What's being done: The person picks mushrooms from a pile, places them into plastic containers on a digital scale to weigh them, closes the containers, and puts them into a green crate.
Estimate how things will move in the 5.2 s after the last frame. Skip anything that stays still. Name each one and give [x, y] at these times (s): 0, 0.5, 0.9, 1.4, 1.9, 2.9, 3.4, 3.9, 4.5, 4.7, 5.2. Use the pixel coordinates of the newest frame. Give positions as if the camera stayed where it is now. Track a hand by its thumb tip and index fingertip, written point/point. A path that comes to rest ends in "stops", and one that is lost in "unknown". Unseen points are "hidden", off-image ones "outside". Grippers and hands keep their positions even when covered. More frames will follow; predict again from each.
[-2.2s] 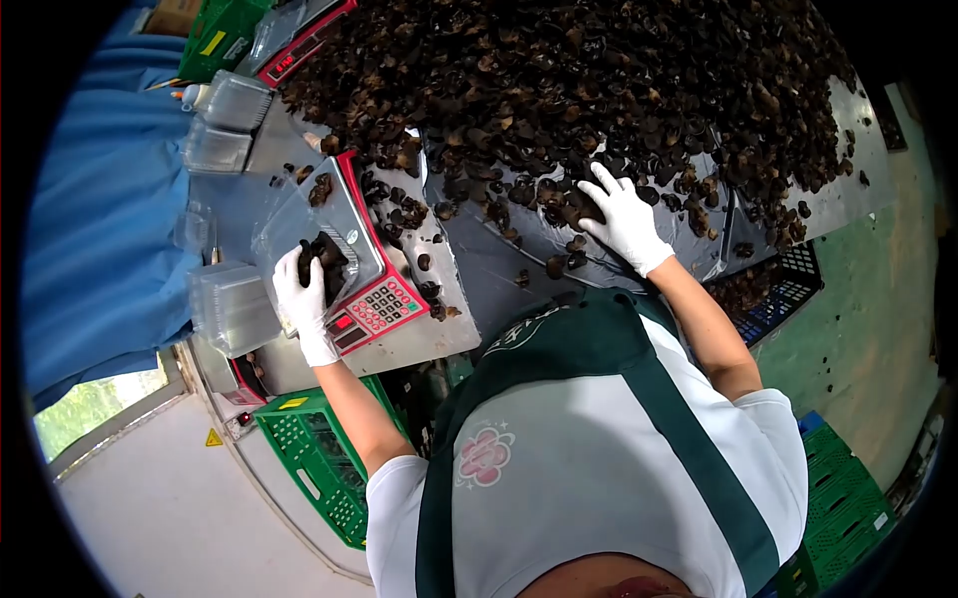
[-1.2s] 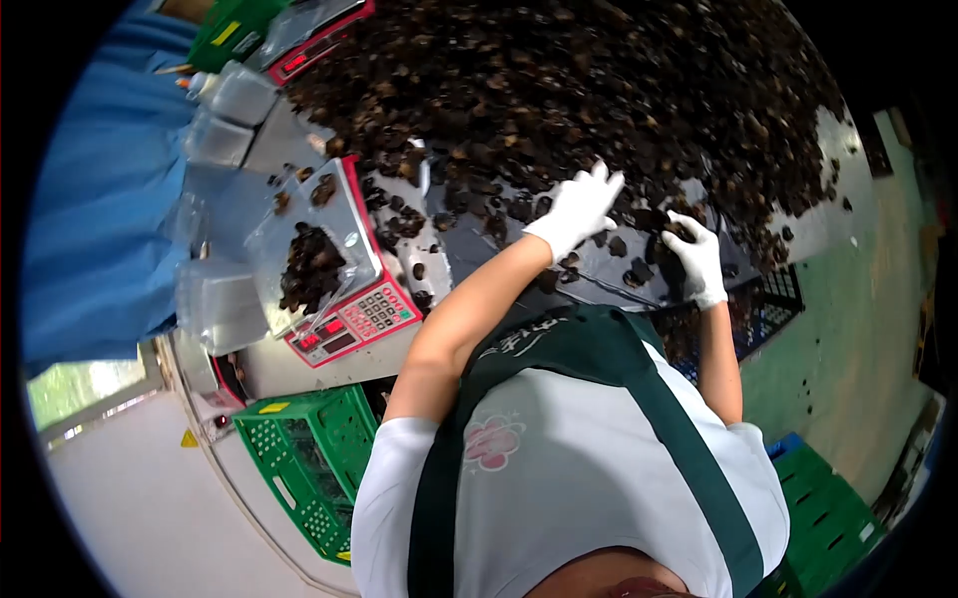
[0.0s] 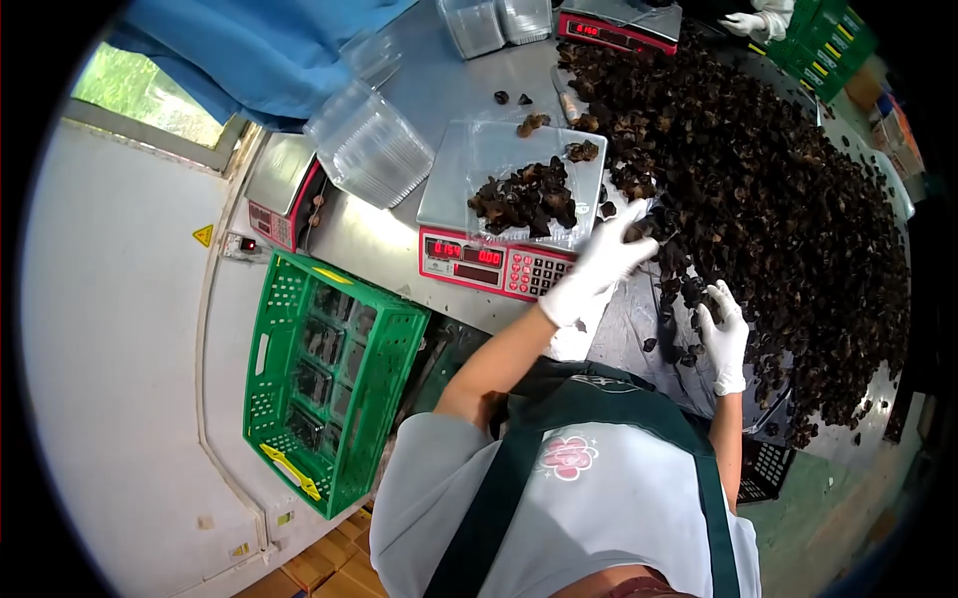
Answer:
clear plastic clamshell container: [528, 185] [528, 185] [528, 185] [523, 185] [521, 179] [530, 200] [530, 203] [536, 203] [515, 254] [495, 279] [437, 305]
handful of dark mushrooms: [638, 232] [528, 191] hidden hidden hidden hidden hidden hidden hidden hidden hidden
left hand: [651, 244]/[642, 203] [537, 209]/[525, 155] [416, 140]/[414, 131] [467, 143]/[465, 137] [460, 126]/[464, 119] [478, 236]/[469, 214] [478, 236]/[480, 229] [366, 201]/[372, 196] [459, 246]/[445, 234] [438, 273]/[419, 264] [385, 302]/[355, 304]
right hand: [702, 307]/[711, 287] [601, 171]/[602, 150] [594, 159]/[589, 132] [596, 146]/[595, 136] [621, 138]/[626, 131] [593, 219]/[598, 204] [584, 236]/[583, 236] [642, 213]/[637, 215] [569, 242]/[577, 235] [552, 253]/[552, 251] [488, 269]/[479, 253]

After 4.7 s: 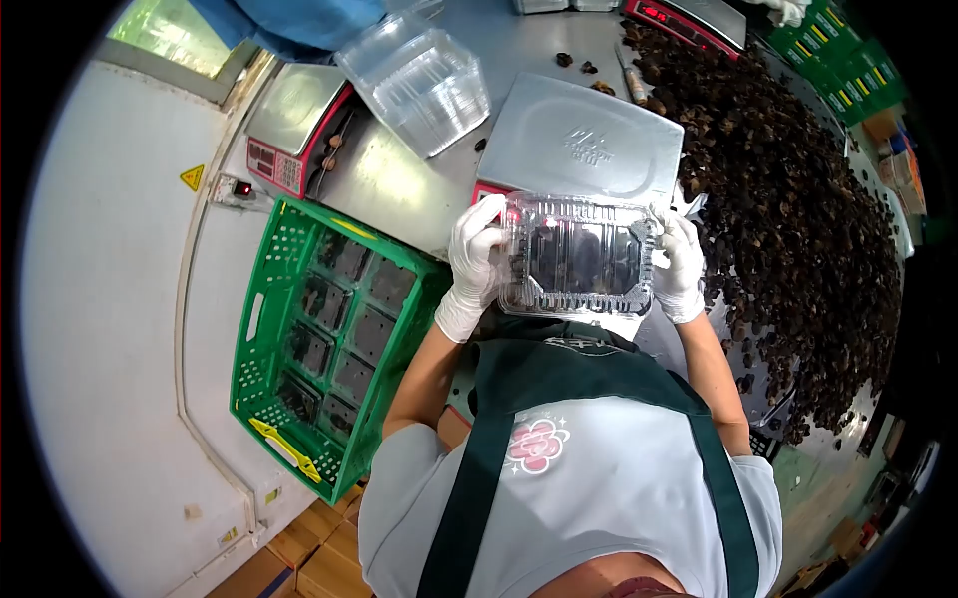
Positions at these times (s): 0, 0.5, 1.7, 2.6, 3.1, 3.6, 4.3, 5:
clear plastic clamshell container: [578, 256] [508, 277] [336, 251] hidden hidden hidden hidden hidden
clear plastic clamshell container: hidden hidden hidden [428, 80] outside [609, 144] [615, 136] [615, 136]
left hand: [513, 240]/[499, 228] [445, 268]/[415, 270] [330, 254]/[306, 270] [434, 91]/[434, 82] [519, 52]/[513, 43] [663, 235]/[672, 200] [762, 338]/[777, 307] [766, 207]/[749, 165]
right hand: [648, 239]/[657, 239] [577, 245]/[576, 226] [503, 285]/[505, 280] [657, 319]/[652, 320] [692, 374]/[690, 371] [735, 389]/[762, 382] [757, 339]/[784, 335] [800, 241]/[823, 234]

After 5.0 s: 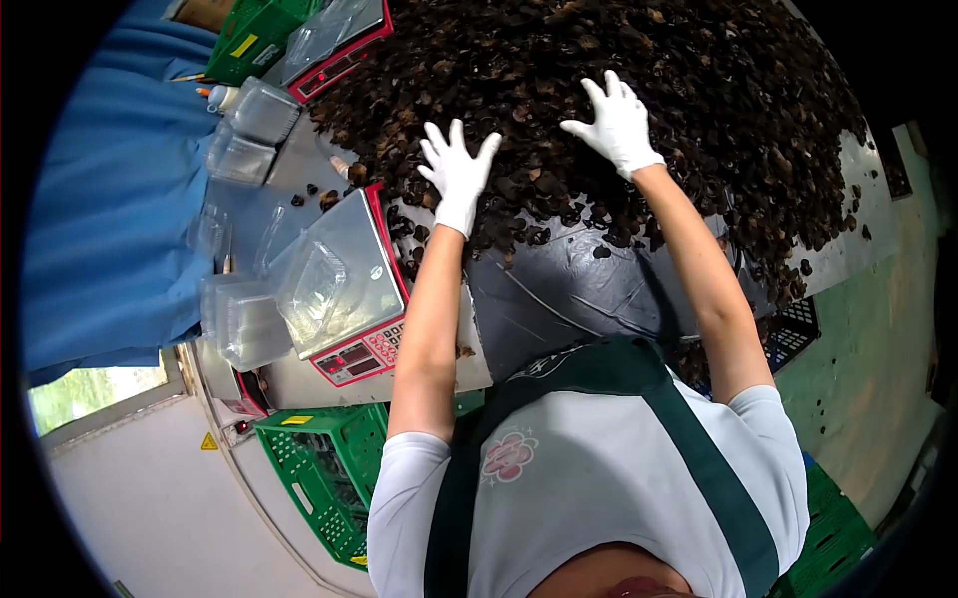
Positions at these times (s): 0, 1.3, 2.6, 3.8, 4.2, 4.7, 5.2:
handful of dark mushrooms: hidden [534, 301] [530, 343] [530, 343] [530, 343] [597, 310] [463, 279]
left hand: [499, 139]/[453, 121] [541, 328]/[543, 300] [548, 335]/[543, 305] [538, 346]/[498, 298] [562, 340]/[547, 284] [598, 314]/[609, 284] [479, 257]/[467, 247]
right hand: [568, 120]/[588, 79] [575, 313]/[570, 298] [574, 286]/[577, 257] [582, 266]/[582, 255] [697, 318]/[701, 287] [606, 301]/[616, 259] [597, 299]/[604, 256]

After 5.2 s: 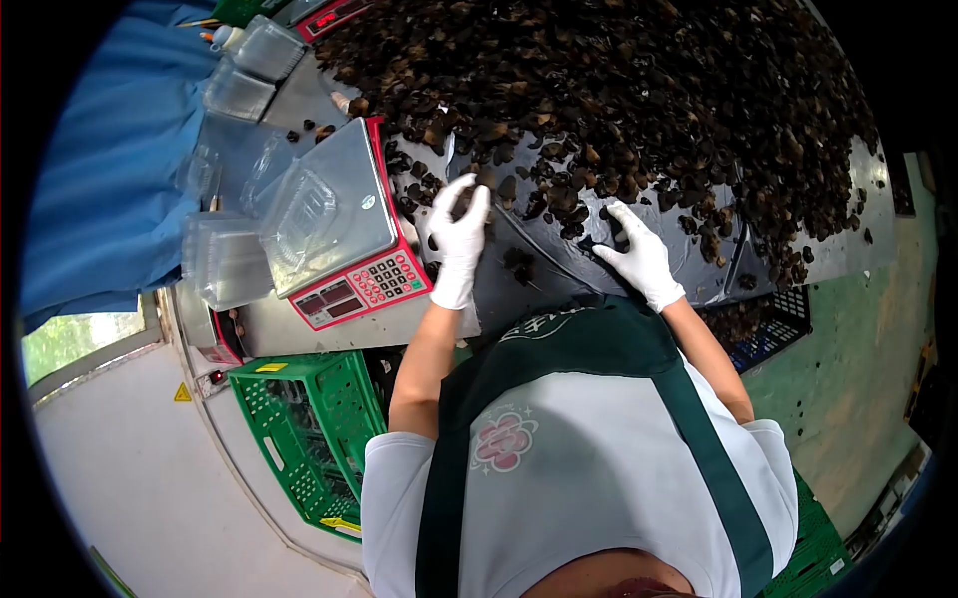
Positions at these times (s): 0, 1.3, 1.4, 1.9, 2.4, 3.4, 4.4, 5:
handful of dark mushrooms: [464, 203] [292, 224] [292, 224] [292, 224] [292, 224] hidden hidden hidden
handful of dark mushrooms: hidden [594, 237] [594, 237] [622, 222] [419, 177] [297, 211] hidden hidden
handful of dark mushrooms: hidden hidden hidden hidden hidden hidden [489, 202] [443, 207]
left hand: [480, 191]/[469, 179] [584, 278]/[575, 208] [593, 277]/[591, 206] [619, 246]/[625, 223] [424, 174]/[422, 162] [506, 149]/[458, 105] [468, 190]/[496, 172] [420, 194]/[445, 182]
right hand: [599, 250]/[610, 206] [620, 238]/[622, 223] [616, 230]/[620, 215] [636, 222]/[635, 210] [615, 204]/[631, 169] [573, 234]/[571, 218] [505, 226]/[491, 187] [510, 114]/[515, 109]

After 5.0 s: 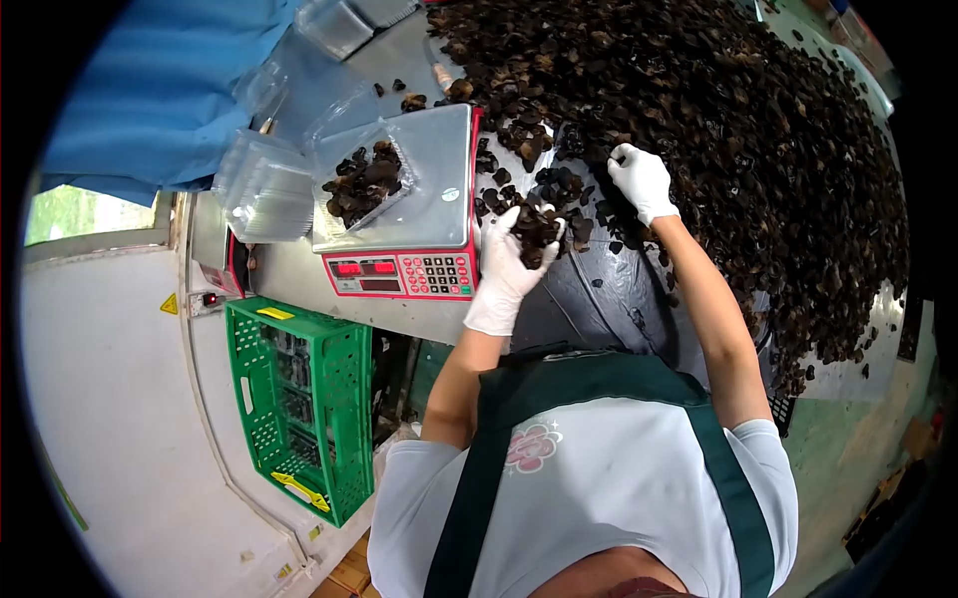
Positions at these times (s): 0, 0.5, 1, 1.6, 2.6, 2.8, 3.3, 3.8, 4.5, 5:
handful of dark mushrooms: [534, 233] [356, 163] [366, 176] hidden hidden hidden hidden hidden hidden hidden
handful of dark mushrooms: hidden hidden hidden hidden hidden [550, 238] [551, 239] [546, 216] [534, 215] [541, 206]
left hand: [509, 208]/[537, 206] [360, 159]/[348, 146] [512, 195]/[503, 169] [629, 236]/[631, 214] [541, 188]/[541, 171] [544, 247]/[545, 231] [553, 254]/[551, 237] [530, 195]/[551, 192] [507, 199]/[527, 190] [513, 193]/[542, 179]
right hand: [612, 161]/[617, 158] [644, 198]/[643, 202] [658, 215]/[650, 219] [654, 233]/[645, 234] [675, 286]/[679, 289] [605, 255]/[613, 253] [618, 248]/[629, 245] [579, 156]/[569, 139] [517, 160]/[510, 121] [537, 197]/[543, 170]

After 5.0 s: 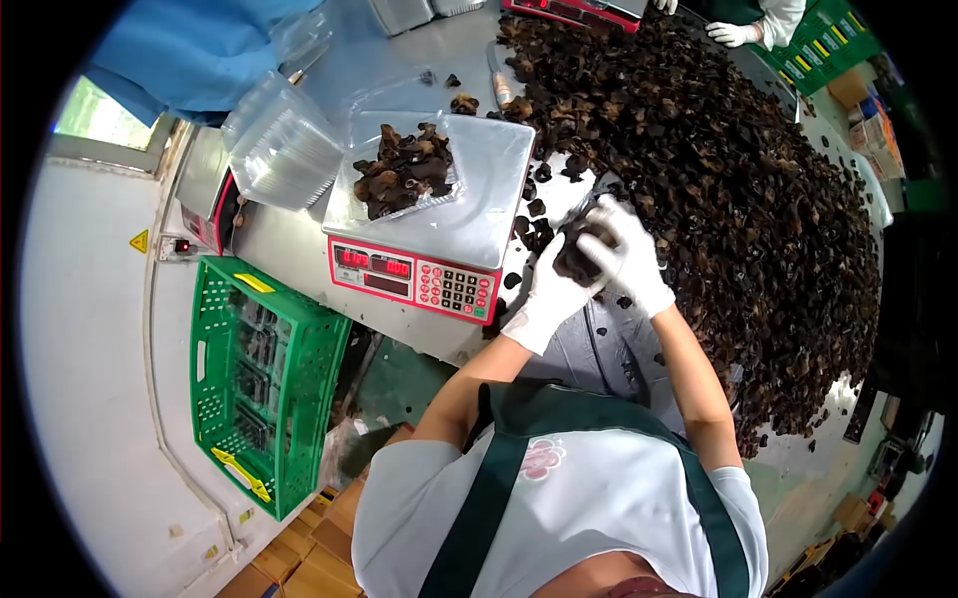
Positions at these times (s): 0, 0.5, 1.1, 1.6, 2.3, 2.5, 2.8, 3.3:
handful of dark mushrooms: [581, 251] [550, 248] [418, 157] [391, 163] hidden hidden hidden hidden
left hand: [556, 231]/[585, 225] [531, 212]/[549, 211] [422, 190]/[426, 148] [318, 124]/[316, 114] [346, 101]/[343, 96] [353, 100]/[348, 98] [348, 95]/[346, 93] [343, 207]/[338, 187]
right hand: [584, 243]/[593, 218] [628, 273]/[643, 251] [560, 264]/[571, 247] [514, 198]/[525, 181] [454, 173]/[463, 145] [433, 169]/[437, 150] [554, 149]/[570, 127] [463, 171]/[492, 159]

